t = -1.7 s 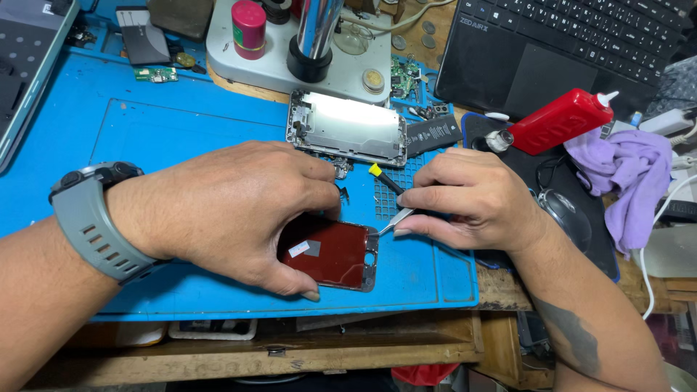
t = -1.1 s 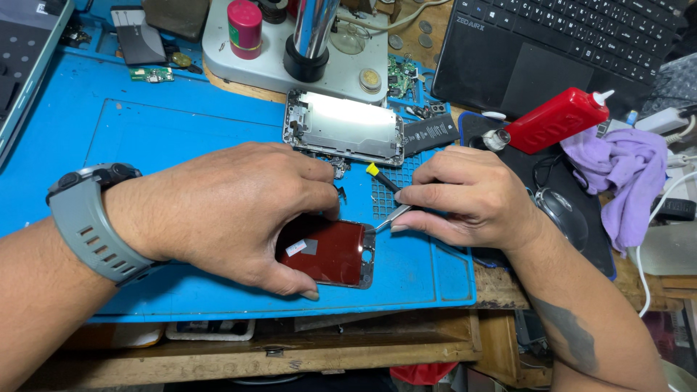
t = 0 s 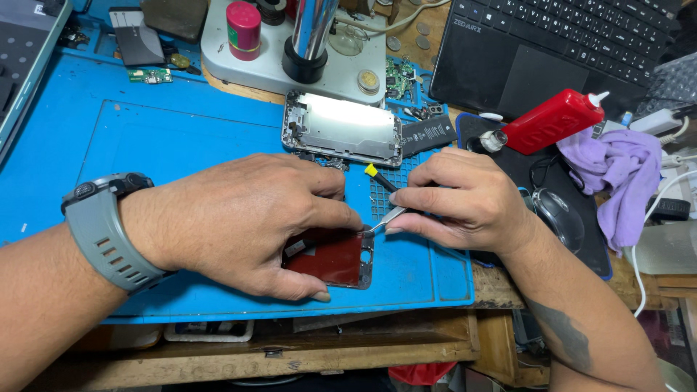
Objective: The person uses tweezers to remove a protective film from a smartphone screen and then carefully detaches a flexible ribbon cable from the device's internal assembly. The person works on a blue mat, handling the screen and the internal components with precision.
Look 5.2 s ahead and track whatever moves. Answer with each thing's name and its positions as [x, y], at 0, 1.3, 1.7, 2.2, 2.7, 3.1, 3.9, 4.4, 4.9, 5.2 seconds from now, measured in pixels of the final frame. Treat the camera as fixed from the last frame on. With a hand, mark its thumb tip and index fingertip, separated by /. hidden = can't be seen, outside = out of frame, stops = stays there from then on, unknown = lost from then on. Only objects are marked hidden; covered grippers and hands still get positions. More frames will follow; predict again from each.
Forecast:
curved metal tweezers: [393, 213] [389, 217] [387, 222] [405, 227] [384, 244] [392, 237] [387, 235] stops
smartphone screen panel: [317, 253] [316, 254] [315, 250] [315, 257] [308, 251] [313, 237] [318, 222] stops
red protective film: [323, 256] [323, 256] [323, 256] [319, 260] [312, 254] [298, 237] [295, 218] [296, 219] [280, 208] [279, 159]
left hand: [311, 298]/[352, 229] [311, 301]/[361, 227] [325, 282]/[346, 235] [330, 252]/[337, 236] [326, 241]/[340, 223] [299, 223]/[321, 193] [276, 198]/[289, 184] [272, 196]/[288, 182] [258, 172]/[274, 145] [261, 158]/[262, 138]
right hand: [389, 228]/[396, 199] [384, 231]/[391, 202] [381, 238]/[391, 206] [382, 262]/[392, 195] [363, 284]/[374, 219] [370, 276]/[383, 216] [373, 267]/[365, 204] [373, 270]/[365, 209] stops

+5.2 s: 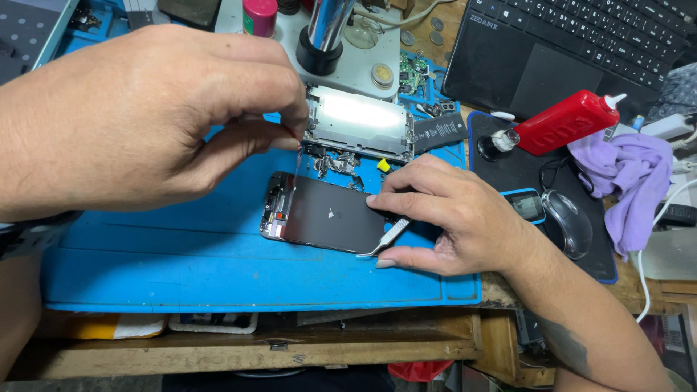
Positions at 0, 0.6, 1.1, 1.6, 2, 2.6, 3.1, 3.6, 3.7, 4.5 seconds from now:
curved metal tweezers: [395, 231] [390, 208] [367, 201] [367, 202] [368, 206] [390, 180] [378, 191] [382, 186] [382, 183] [391, 177]
red protective film: [295, 147] [282, 92] [288, 191] hidden hidden hidden hidden hidden hidden hidden
left hand: [274, 147]/[276, 126] [271, 100]/[245, 101] [317, 204]/[327, 143] [309, 264]/[307, 208] [313, 264]/[304, 208] outside/[190, 341] outside/[166, 381] outside/[163, 372] outside/[163, 369] outside/[248, 361]
right hand: [381, 268]/[374, 205] [394, 229]/[390, 193] [384, 206]/[383, 192] [381, 204]/[382, 190] [381, 208]/[383, 196] [405, 180]/[412, 168] [390, 192]/[395, 175] [395, 189]/[400, 175] [395, 188]/[400, 174] [401, 182]/[407, 168]

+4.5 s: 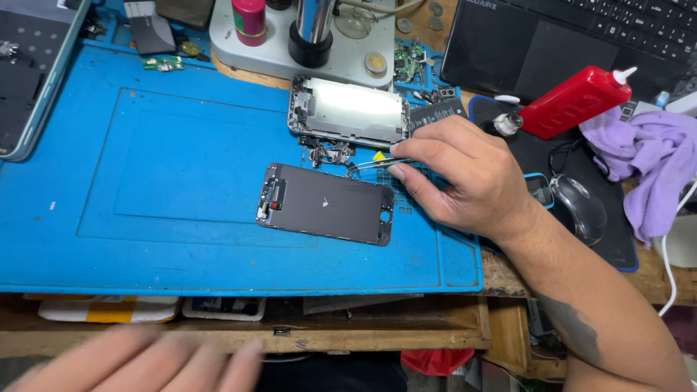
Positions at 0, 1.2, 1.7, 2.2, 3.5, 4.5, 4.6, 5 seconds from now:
curved metal tweezers: [383, 162] [358, 177] [356, 182] stops
left hand: outside/[243, 342] [291, 245]/[294, 162] [291, 239]/[300, 157] stops
right hand: [394, 167]/[399, 151] [375, 179]/[378, 165] [374, 183]/[373, 168] stops

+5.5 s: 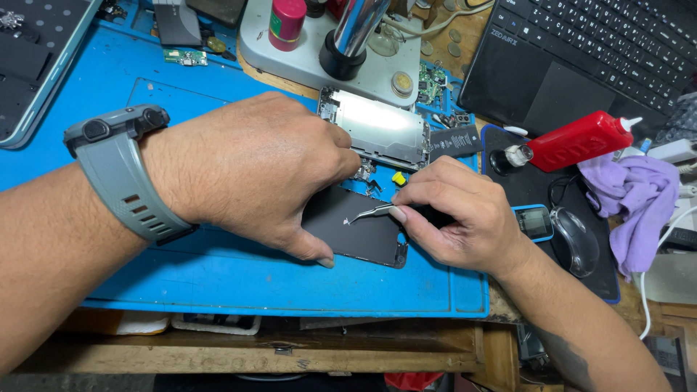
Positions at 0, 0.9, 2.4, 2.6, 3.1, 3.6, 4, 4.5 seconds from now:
curved metal tweezers: [382, 209] [383, 207] [383, 206] [384, 207] [383, 205] [409, 188] [448, 165] [453, 167]
smartphone screen panel: [344, 223] [346, 222] [346, 221] [347, 222] [346, 220] [349, 222] [359, 223] [377, 232]
left hand: [315, 261]/[328, 178] [315, 260]/[329, 177] [321, 258]/[330, 178] [320, 258]/[327, 178] [319, 257]/[327, 175] [309, 255]/[308, 184] [319, 247]/[336, 168] [341, 228]/[353, 199]
right hand: [396, 209]/[401, 200] [395, 208]/[401, 197] [395, 208]/[398, 197] [394, 210]/[398, 197] [394, 208]/[397, 196] [416, 192]/[422, 169] [448, 171]/[468, 146] [436, 184]/[450, 150]

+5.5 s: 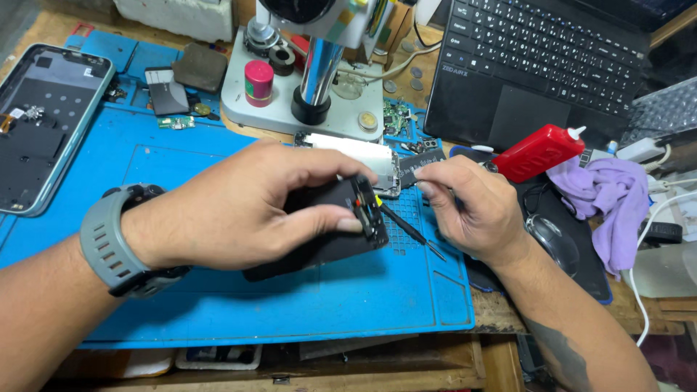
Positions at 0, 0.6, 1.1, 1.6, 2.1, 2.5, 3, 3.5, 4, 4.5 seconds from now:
curved metal tweezers: hidden hidden hidden [408, 169] [412, 182] [440, 229] [436, 238] [443, 194] [446, 194] [430, 182]
smartphone screen panel: [318, 234] [334, 275] [297, 284] stops
metal screen backplate: [354, 156] [354, 156] [354, 156] [345, 171] [352, 177] [377, 188] [379, 182] [368, 176] [372, 178] [313, 125]
left hand: [345, 228]/[372, 188] [326, 322]/[362, 243] [305, 204]/[307, 146] [292, 198]/[296, 129] [295, 203]/[306, 136] [321, 253]/[330, 140] [344, 223]/[347, 168] [335, 210]/[358, 128] [333, 210]/[362, 127] [283, 165]/[285, 89]
right hand: [421, 181]/[426, 172] [422, 187]/[434, 154] [378, 212]/[390, 151] [378, 205]/[388, 148] [391, 191]/[388, 162] [414, 200]/[427, 195] [415, 198]/[418, 198] [390, 211]/[432, 148] [392, 212]/[439, 157] [402, 195]/[411, 161]

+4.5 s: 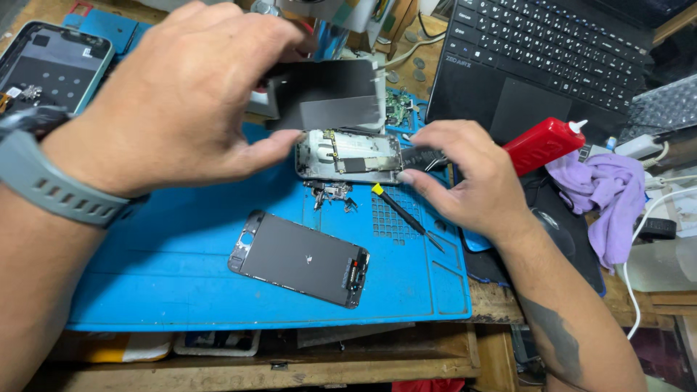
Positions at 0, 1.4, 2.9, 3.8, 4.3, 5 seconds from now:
curved metal tweezers: [437, 163] [458, 156] [463, 153] [443, 170] [462, 139] [383, 212]
smartphone screen panel: [300, 259] [300, 259] [337, 130] [325, 129] [317, 128] [317, 128]
metal screen backplate: [325, 96] [358, 151] hidden hidden hidden hidden
phone logic board with flex strip: [357, 163] [412, 119] [419, 106] [379, 164] [366, 225] [340, 229]
left hand: [293, 136]/[299, 54] [334, 189]/[340, 123] [340, 166]/[336, 105] [364, 147]/[358, 144] [355, 231]/[369, 218] [315, 255]/[313, 225]
right hand: [408, 176]/[419, 142] [433, 140]/[446, 127] [439, 131]/[455, 119] [407, 186]/[420, 161] [447, 137]/[446, 103] [403, 218]/[386, 201]

